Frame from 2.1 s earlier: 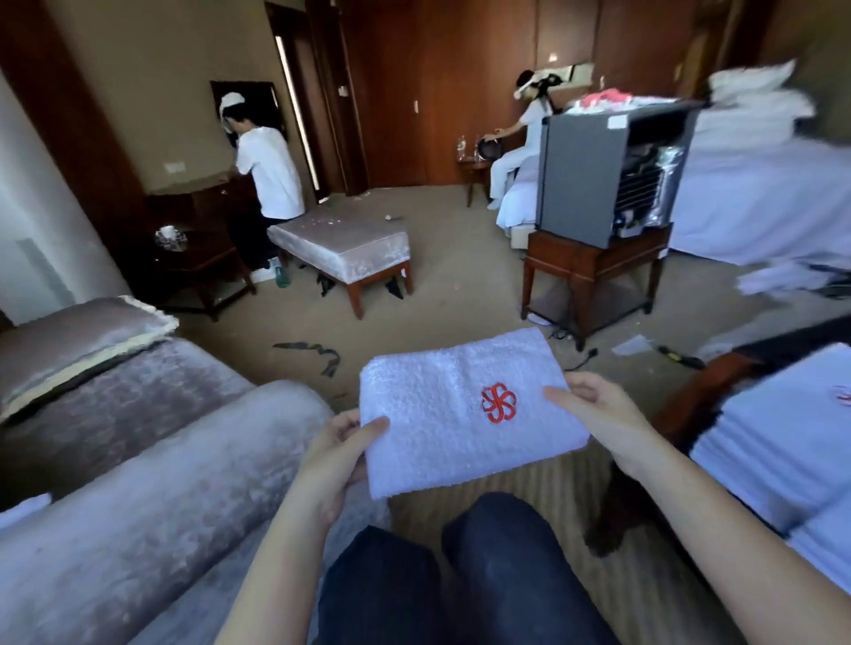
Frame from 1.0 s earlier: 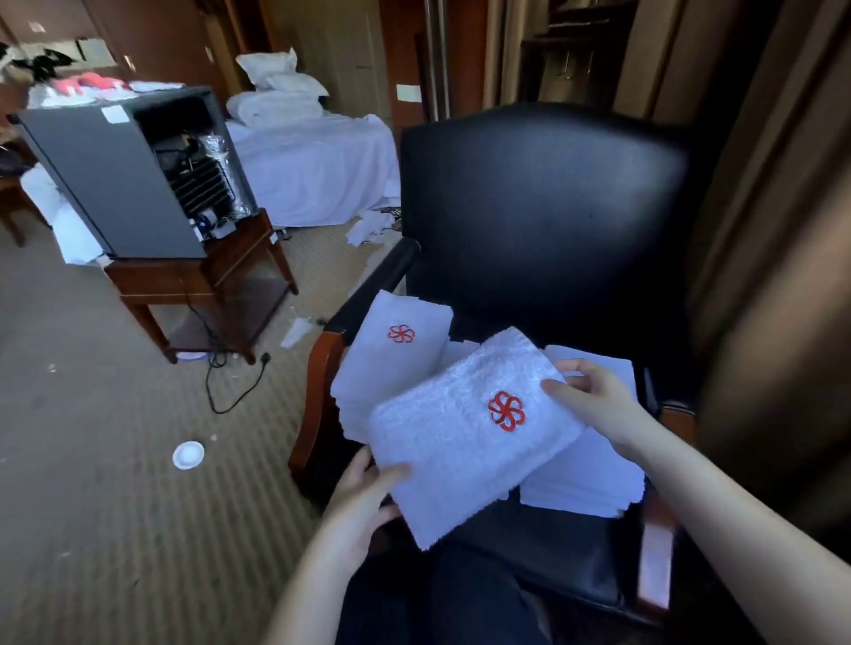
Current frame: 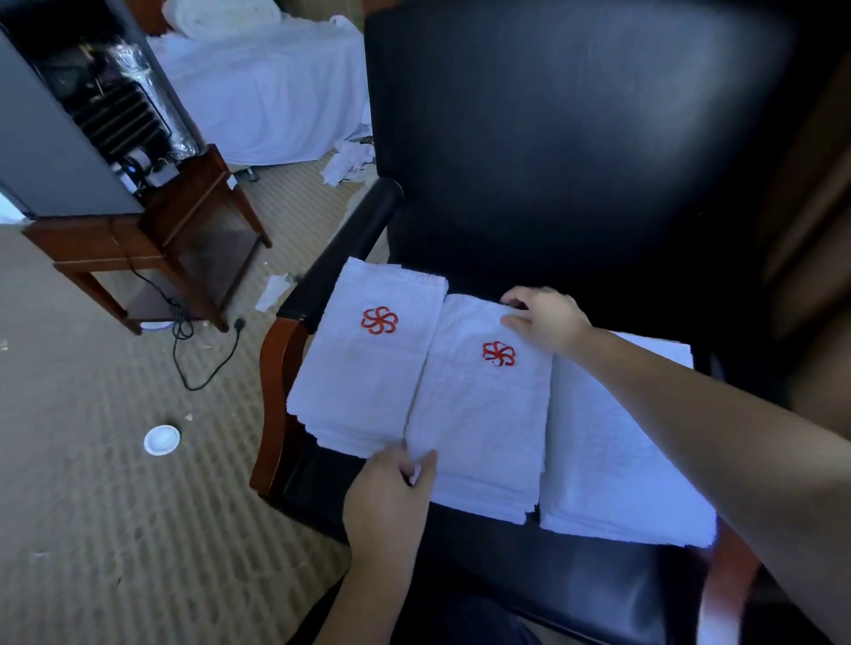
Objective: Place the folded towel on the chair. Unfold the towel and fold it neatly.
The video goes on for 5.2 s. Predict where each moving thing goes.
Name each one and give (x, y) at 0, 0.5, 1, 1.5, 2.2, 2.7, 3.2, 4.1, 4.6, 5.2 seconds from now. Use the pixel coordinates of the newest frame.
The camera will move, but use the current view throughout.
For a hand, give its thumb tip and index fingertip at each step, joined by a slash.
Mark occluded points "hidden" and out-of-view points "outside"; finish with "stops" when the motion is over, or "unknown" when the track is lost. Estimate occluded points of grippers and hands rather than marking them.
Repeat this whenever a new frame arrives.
white towel with red flower emblem: (481, 392) (483, 397) (484, 397) (491, 476) hidden hidden hidden hidden hidden hidden
left hand: (435, 456)/(414, 481) (507, 460)/(491, 403) (506, 467)/(489, 401) (424, 531)/(398, 445) unknown
right hand: (508, 321)/(502, 304) (517, 353)/(479, 316) (521, 345)/(491, 317) (498, 371)/(481, 328) outside unknown

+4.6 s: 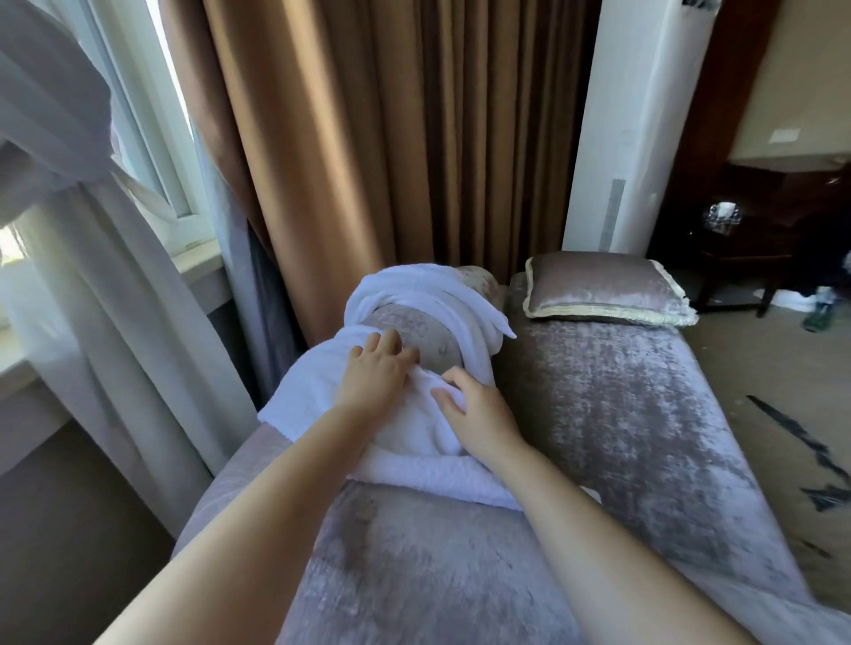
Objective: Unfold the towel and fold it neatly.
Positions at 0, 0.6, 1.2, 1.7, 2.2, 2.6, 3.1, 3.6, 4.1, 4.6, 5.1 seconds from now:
white towel with red flower emblem: (399, 423) (463, 456) (664, 449) (623, 448) (683, 305) (703, 507) outside outside outside outside outside
left hand: (395, 389)/(404, 374) (365, 382)/(352, 368) (332, 249)/(313, 205) (334, 275)/(296, 292) (371, 128)/(378, 122) (284, 365)/(301, 352) outside/(240, 584) outside outside outside outside
right hand: (433, 391)/(444, 401) (570, 366)/(582, 369) outside outside outside outside outside outside outside outside outside

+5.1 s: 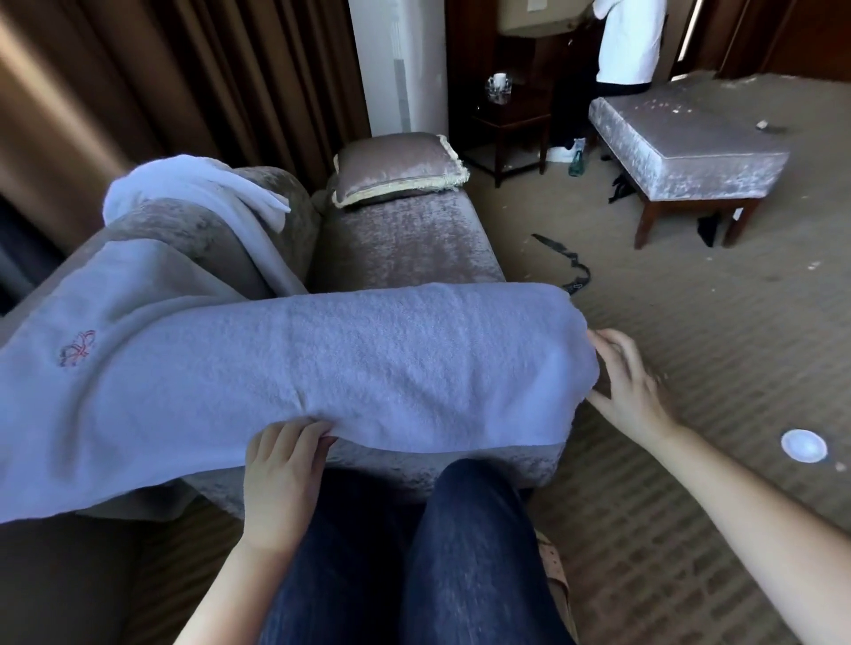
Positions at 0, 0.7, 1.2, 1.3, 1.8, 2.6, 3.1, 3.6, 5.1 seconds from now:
white towel with red flower emblem: (295, 372) (287, 394) (301, 315) (309, 315) (298, 327) (279, 320) (228, 332) (217, 333) (293, 335)
left hand: (325, 434)/(322, 424) (284, 474)/(283, 480) (306, 244)/(301, 254) (315, 246)/(311, 256) (324, 263)/(316, 255) outside/(12, 384) outside/(15, 380) outside outside
right hand: (585, 386)/(594, 328) (634, 420)/(607, 421) (605, 300)/(634, 330) (591, 305)/(620, 327) (580, 317)/(584, 308) (170, 400)/(145, 397) (59, 254)/(106, 261) (117, 244)/(128, 242) (165, 358)/(181, 356)

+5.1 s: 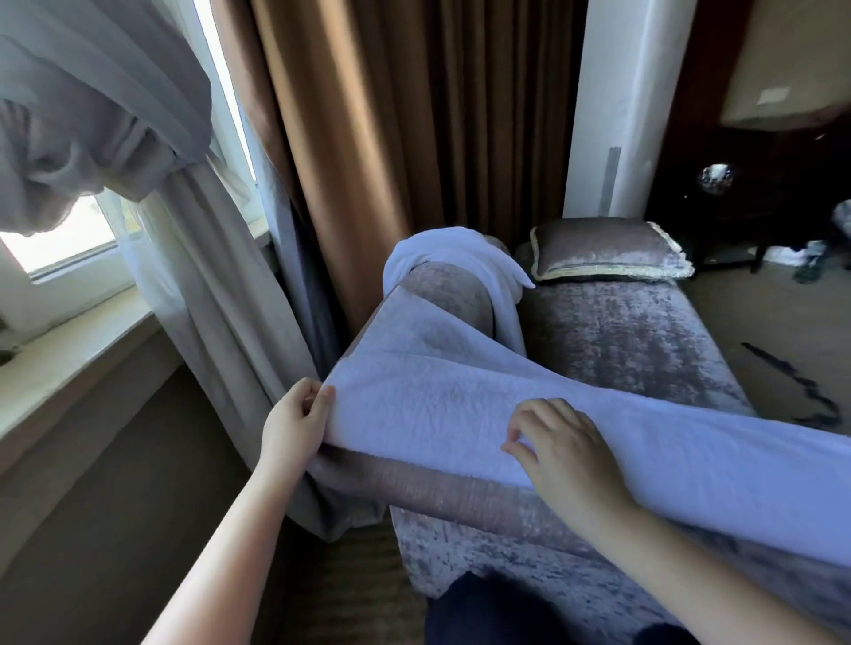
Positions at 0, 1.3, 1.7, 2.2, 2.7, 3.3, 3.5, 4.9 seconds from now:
white towel with red flower emblem: (625, 452) (602, 445) (589, 443) (583, 427) (659, 462) stops
left hand: (329, 385)/(332, 403) (341, 362)/(329, 369) (404, 308)/(397, 286) (383, 295)/(381, 311) (413, 411)/(410, 409) (329, 448)/(344, 433) (347, 438)/(353, 429) (693, 360)/(678, 370)
right hand: (502, 442)/(519, 445) (616, 421)/(609, 409) (546, 339)/(530, 329) (553, 343)/(546, 347) (549, 424)/(550, 420) (557, 483)/(558, 491) (557, 485)/(556, 488) outside

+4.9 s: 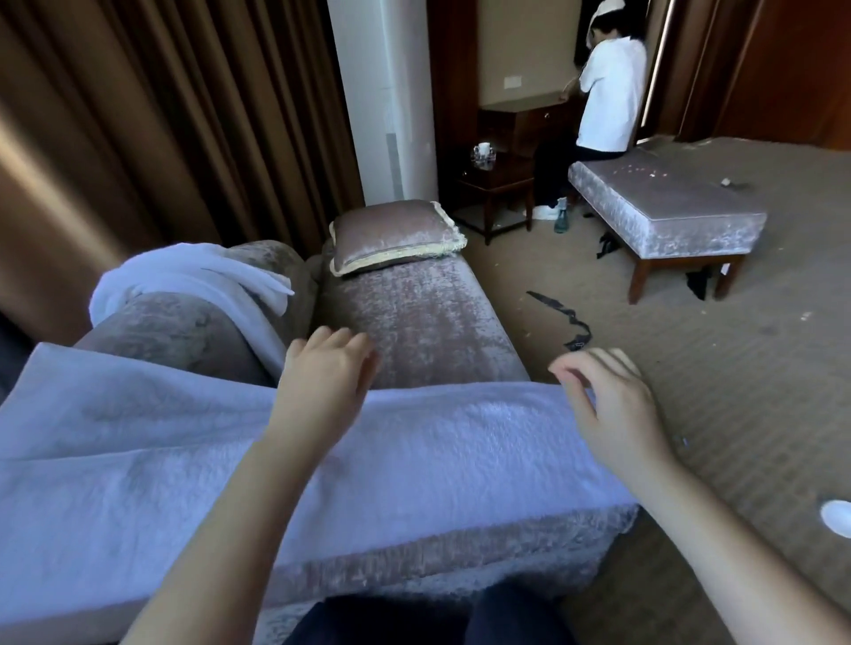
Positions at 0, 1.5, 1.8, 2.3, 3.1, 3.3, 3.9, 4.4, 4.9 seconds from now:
white towel with red flower emblem: (312, 485) (342, 469) (334, 442) (328, 420) (298, 512) (256, 503) (315, 492) (344, 453) (360, 455)
left hand: (364, 353)/(355, 366) (381, 380)/(369, 391) (392, 346)/(384, 354) (390, 318)/(389, 324) (377, 401)/(368, 402) (382, 462)/(378, 466) (467, 487)/(432, 462) (486, 429)/(453, 431) (505, 447)/(478, 437)
right hand: (567, 368)/(555, 375) (464, 322)/(457, 324) (459, 331)/(434, 317) (435, 359)/(441, 356) (652, 378)/(638, 370) (687, 424)/(665, 383) (656, 402)/(626, 361) (621, 377)/(606, 372) (648, 372)/(633, 368)

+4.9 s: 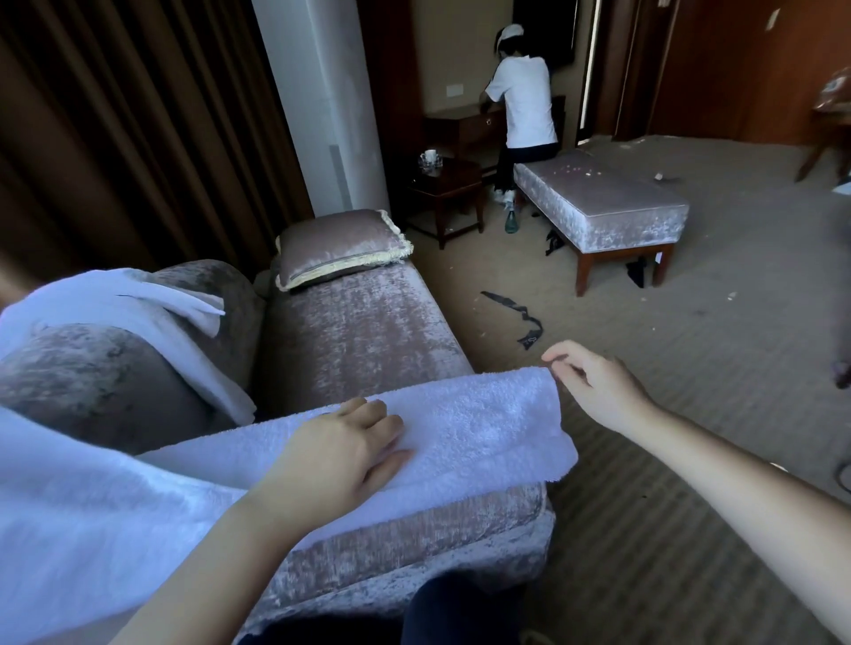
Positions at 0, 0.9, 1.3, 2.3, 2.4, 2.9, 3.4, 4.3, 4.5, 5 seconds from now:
white towel with red flower emblem: (239, 481) (155, 536) (155, 536) (22, 554) (66, 544) (125, 529) (162, 518) (162, 518) (162, 518) (196, 506)
left hand: (407, 456)/(384, 448) (167, 455)/(185, 442) outside outside outside outside outside (387, 432)/(379, 420) (399, 426)/(393, 398) (398, 426)/(389, 408)
right hand: (555, 367)/(542, 364) (388, 399)/(377, 386) (85, 447)/(106, 446) outside outside (81, 447)/(96, 455) (42, 532)/(110, 487) (436, 425)/(436, 404) (455, 388)/(451, 371) (513, 381)/(506, 367)

